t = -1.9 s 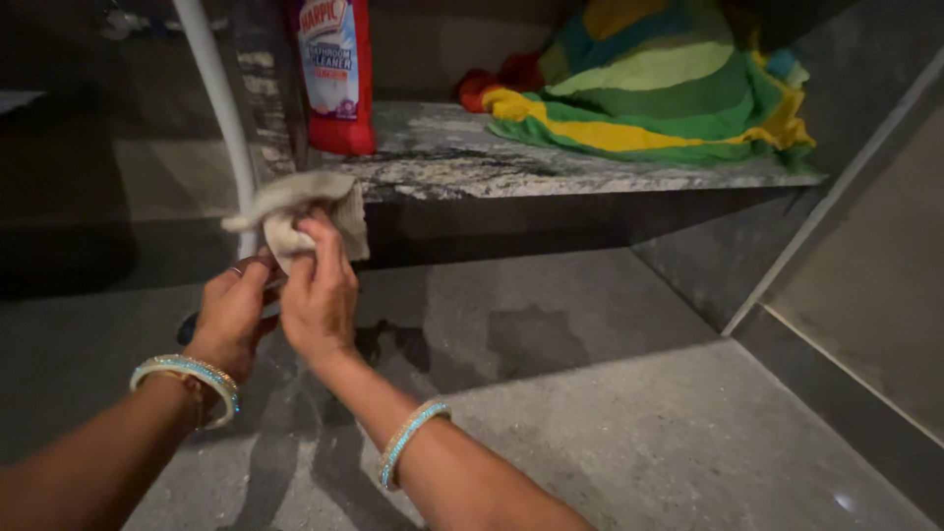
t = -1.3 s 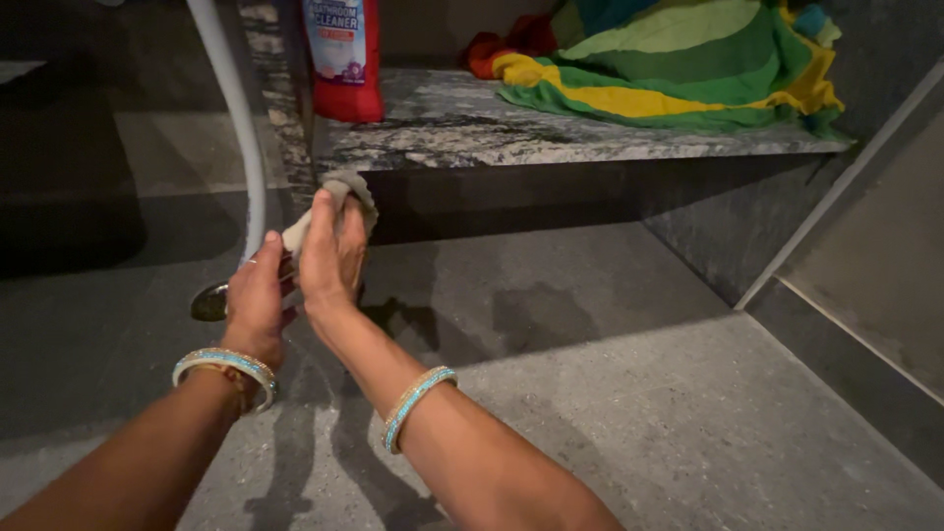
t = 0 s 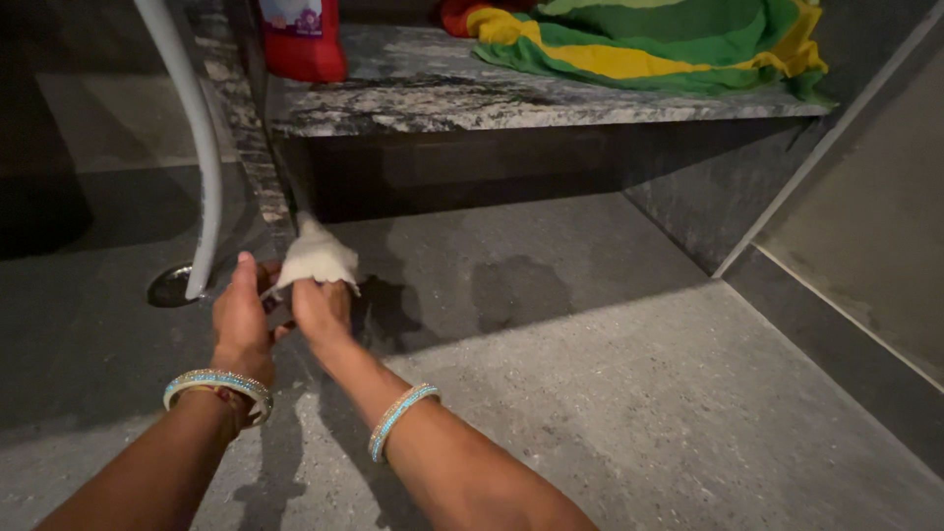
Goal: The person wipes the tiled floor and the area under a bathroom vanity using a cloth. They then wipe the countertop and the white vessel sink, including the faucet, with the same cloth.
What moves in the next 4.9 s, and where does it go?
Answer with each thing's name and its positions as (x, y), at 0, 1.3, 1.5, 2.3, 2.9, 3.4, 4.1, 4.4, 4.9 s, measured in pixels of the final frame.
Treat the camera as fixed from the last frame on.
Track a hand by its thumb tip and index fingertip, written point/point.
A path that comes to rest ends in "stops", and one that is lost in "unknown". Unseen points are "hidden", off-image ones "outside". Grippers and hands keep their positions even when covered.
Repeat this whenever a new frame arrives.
beige cleaning cloth: (317, 258) (329, 299) (339, 299) (355, 378) (408, 361) (454, 345) (420, 353) (486, 351) (565, 344)
left hand: (244, 256)/(281, 264) (272, 281)/(291, 297) (272, 284)/(298, 302) (322, 314)/(319, 331) (362, 323)/(351, 305) (408, 329)/(390, 322) (375, 340)/(365, 317) (439, 355)/(433, 319) (505, 360)/(507, 322)
right hand: (301, 259)/(301, 242) (288, 309)/(297, 308) (301, 291)/(318, 292) (363, 364)/(351, 331) (391, 370)/(392, 344) (438, 352)/(442, 313) (385, 384)/(383, 366) (483, 356)/(476, 332) (559, 355)/(551, 322)

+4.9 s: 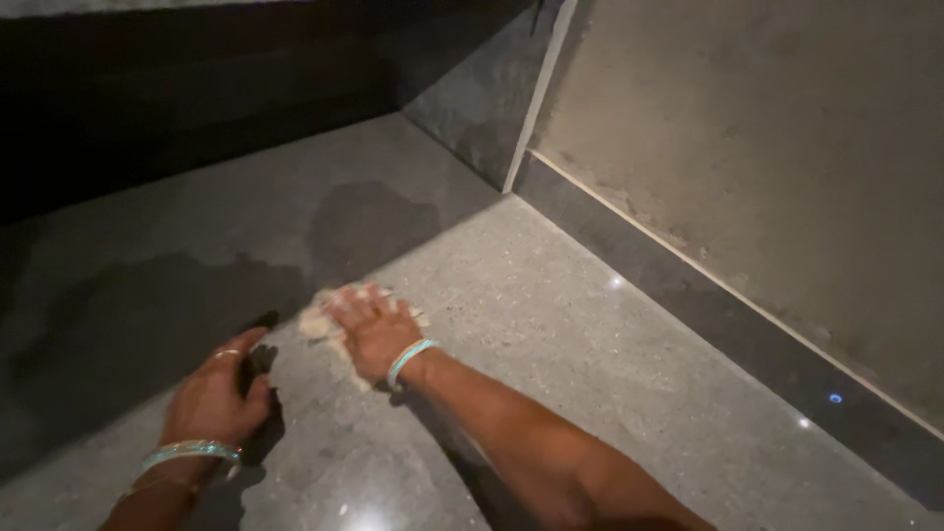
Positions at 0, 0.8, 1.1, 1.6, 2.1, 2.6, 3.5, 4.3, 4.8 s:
beige cleaning cloth: (351, 324) (451, 269) (480, 249) (516, 226) (510, 220) (420, 243) (191, 385) outside outside
left hand: (264, 379)/(257, 327) (400, 312)/(395, 270) (420, 297)/(417, 256) (436, 282)/(429, 244) (411, 284)/(402, 244) (368, 281)/(357, 241) (95, 474)/(84, 415) outside outside
right hand: (344, 341)/(328, 303) (453, 275)/(456, 244) (487, 256)/(487, 233) (514, 248)/(510, 214) (491, 236)/(499, 209) (407, 275)/(399, 241) (163, 476)/(142, 419) outside outside

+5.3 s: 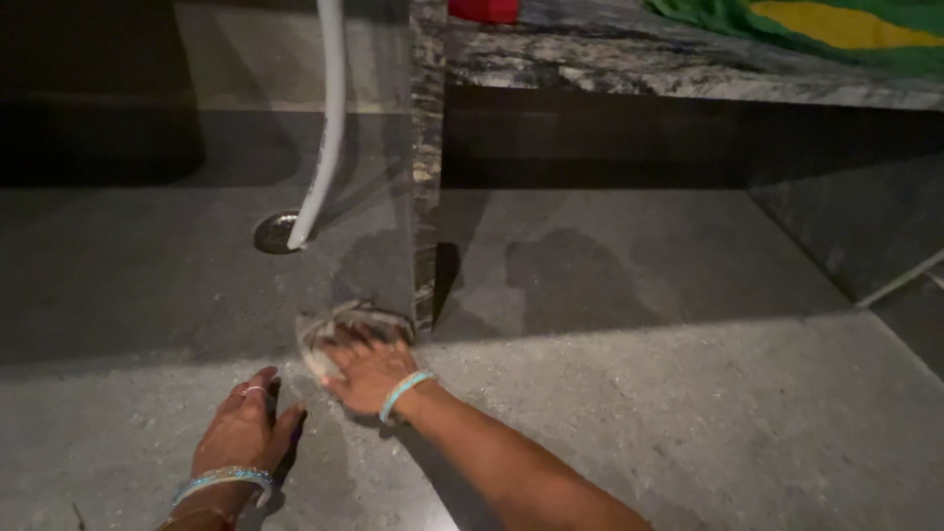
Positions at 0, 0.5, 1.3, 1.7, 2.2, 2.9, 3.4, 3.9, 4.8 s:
beige cleaning cloth: (348, 339) (314, 418) (184, 452) (187, 427) (97, 432) (14, 466) outside (18, 466) outside
left hand: (297, 406)/(267, 372) (251, 406)/(231, 386) (96, 435)/(81, 422) (90, 425)/(69, 407) outside (7, 529)/outside outside outside outside
right hand: (327, 382)/(326, 344) (294, 485)/(280, 437) outside/(139, 506) (174, 491)/(164, 438) (56, 512)/(57, 457) outside outside outside outside

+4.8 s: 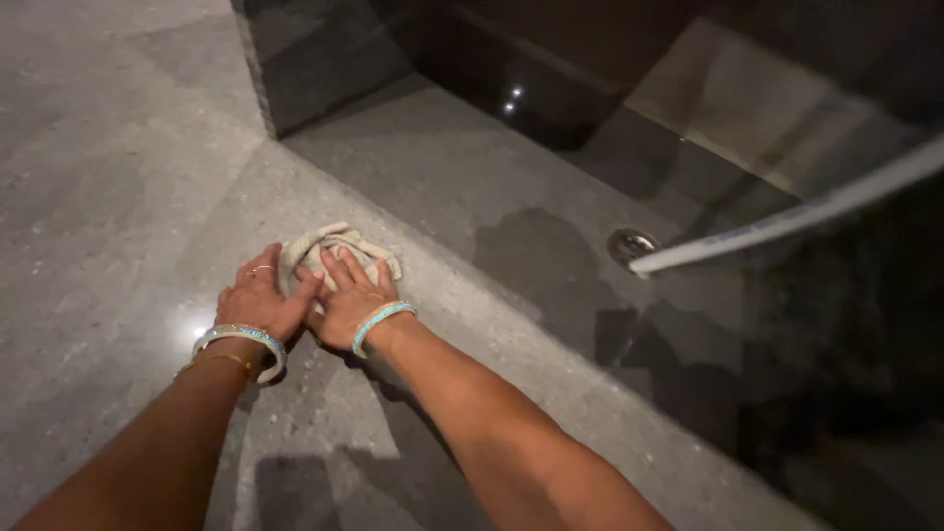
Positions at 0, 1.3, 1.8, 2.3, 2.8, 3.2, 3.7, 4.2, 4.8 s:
beige cleaning cloth: (336, 260) (310, 249) (279, 194) (267, 184) (270, 196) (253, 166) (253, 208) (251, 309) (277, 352)
left hand: (315, 277)/(271, 244) (272, 242)/(230, 206) (259, 205)/(220, 179) (245, 189)/(199, 167) (233, 185)/(185, 164) (239, 189)/(188, 154) (210, 175)/(187, 177) (172, 258)/(162, 257) (260, 330)/(236, 317)
right hand: (304, 313)/(301, 267) (269, 307)/(272, 257) (252, 246)/(242, 198) (242, 235)/(238, 190) (238, 252)/(242, 206) (210, 216)/(212, 177) (210, 264)/(209, 230) (214, 378)/(199, 327) (317, 290)/(308, 275)

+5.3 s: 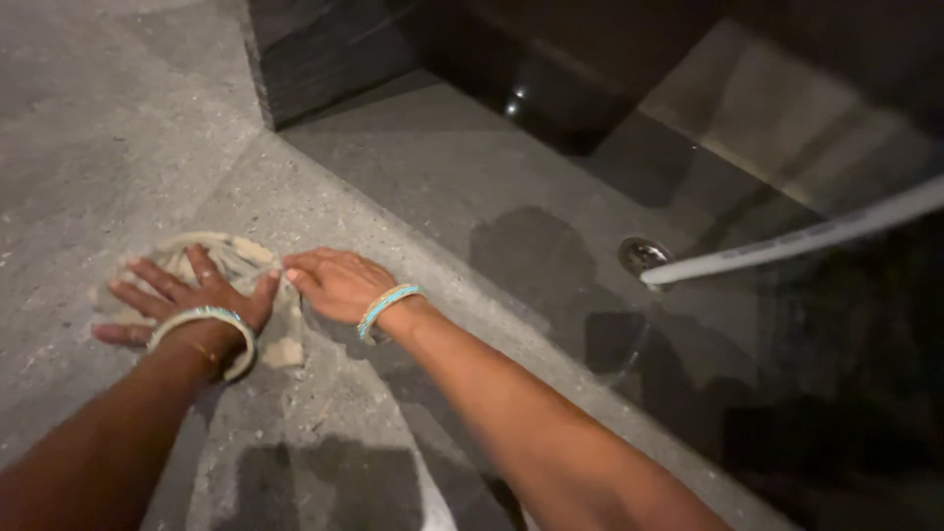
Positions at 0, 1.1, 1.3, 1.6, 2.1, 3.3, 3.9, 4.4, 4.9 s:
beige cleaning cloth: (214, 291) (238, 281) (271, 301) (357, 330) (410, 335) (332, 256) (413, 65) outside outside
left hand: (272, 268)/(188, 247) (310, 310)/(242, 254) (354, 339)/(293, 274) (437, 378)/(387, 302) (457, 374)/(426, 294) (338, 244)/(335, 225) outside outside outside
right hand: (294, 276)/(290, 261) (299, 269)/(301, 260) (347, 283)/(351, 275) (413, 292)/(418, 284) (442, 314)/(442, 308) (348, 242)/(361, 251) outside outside outside

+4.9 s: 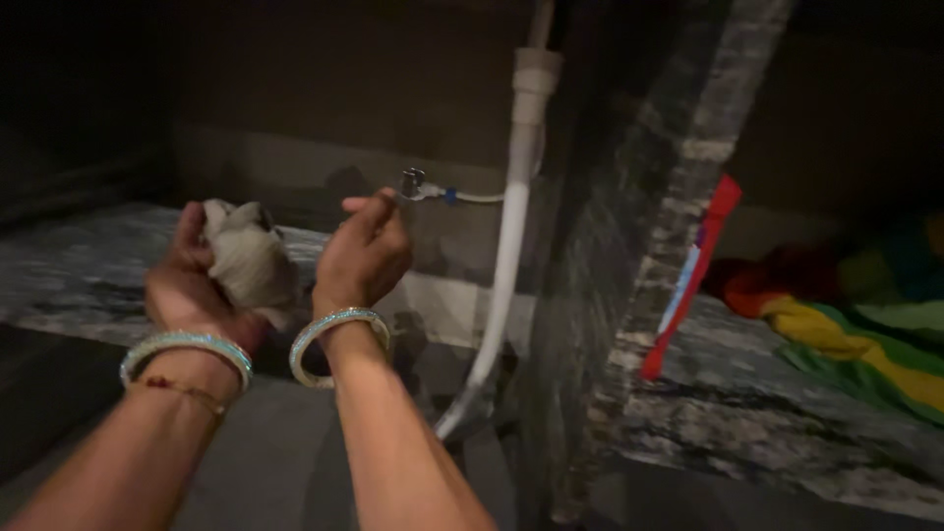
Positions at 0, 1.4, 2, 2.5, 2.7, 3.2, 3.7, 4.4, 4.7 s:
beige cleaning cloth: (248, 261) (454, 281) (508, 187) (501, 316) (492, 336) (521, 216) (484, 351) (470, 368) (452, 420)
left hand: (211, 247)/(198, 194) (431, 290)/(422, 232) (457, 156)/(503, 176) (454, 298)/(487, 313) (447, 320)/(473, 328) (458, 218)/(485, 202) (435, 326)/(460, 347) (396, 366)/(413, 384) (390, 375)/(408, 388)
right hand: (387, 190)/(348, 204) (502, 281)/(514, 270) (506, 176)/(547, 171) (489, 311)/(516, 309) (489, 330)/(511, 325) (484, 208)/(537, 188) (462, 345)/(506, 340) (461, 351)/(486, 352) (433, 405)/(455, 415)

